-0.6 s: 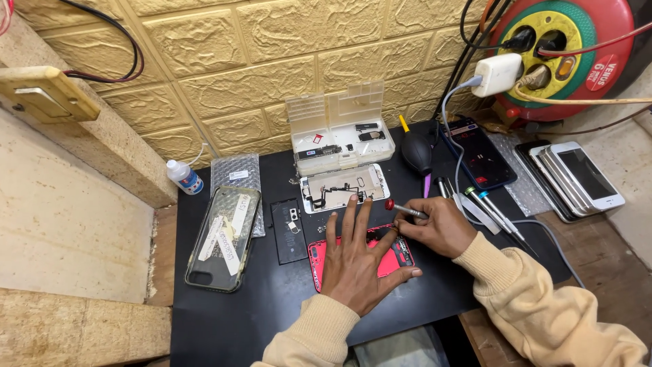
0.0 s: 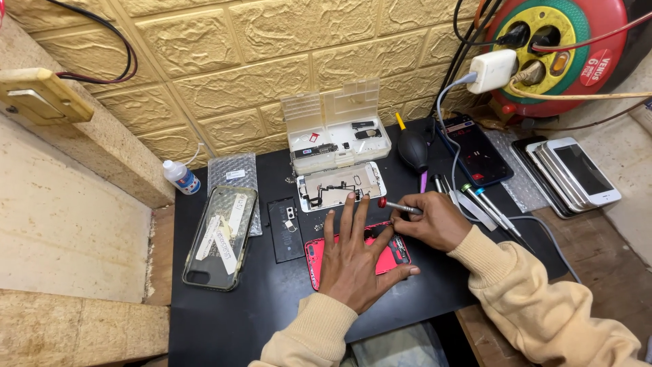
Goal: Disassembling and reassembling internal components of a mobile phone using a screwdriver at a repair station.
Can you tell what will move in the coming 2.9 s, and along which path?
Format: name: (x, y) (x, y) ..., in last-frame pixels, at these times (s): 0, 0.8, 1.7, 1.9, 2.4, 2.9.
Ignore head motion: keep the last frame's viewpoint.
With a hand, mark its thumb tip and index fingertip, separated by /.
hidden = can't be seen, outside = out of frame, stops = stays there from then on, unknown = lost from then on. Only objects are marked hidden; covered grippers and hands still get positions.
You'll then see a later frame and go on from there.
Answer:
red-capped precision screwdriver: (400, 207) (452, 161) (466, 202) (463, 197) stops
thin metal tweezers: hidden hidden hidden (471, 224) (412, 190) (379, 192)
left hand: (417, 270)/(393, 223) (416, 275)/(393, 225) (331, 296)/(311, 281) (329, 294)/(310, 278) stops
right hand: (397, 223)/(399, 228) (458, 171)/(451, 167) (468, 217)/(474, 213) (467, 209)/(477, 202) (397, 196)/(397, 191) (372, 196)/(372, 191)

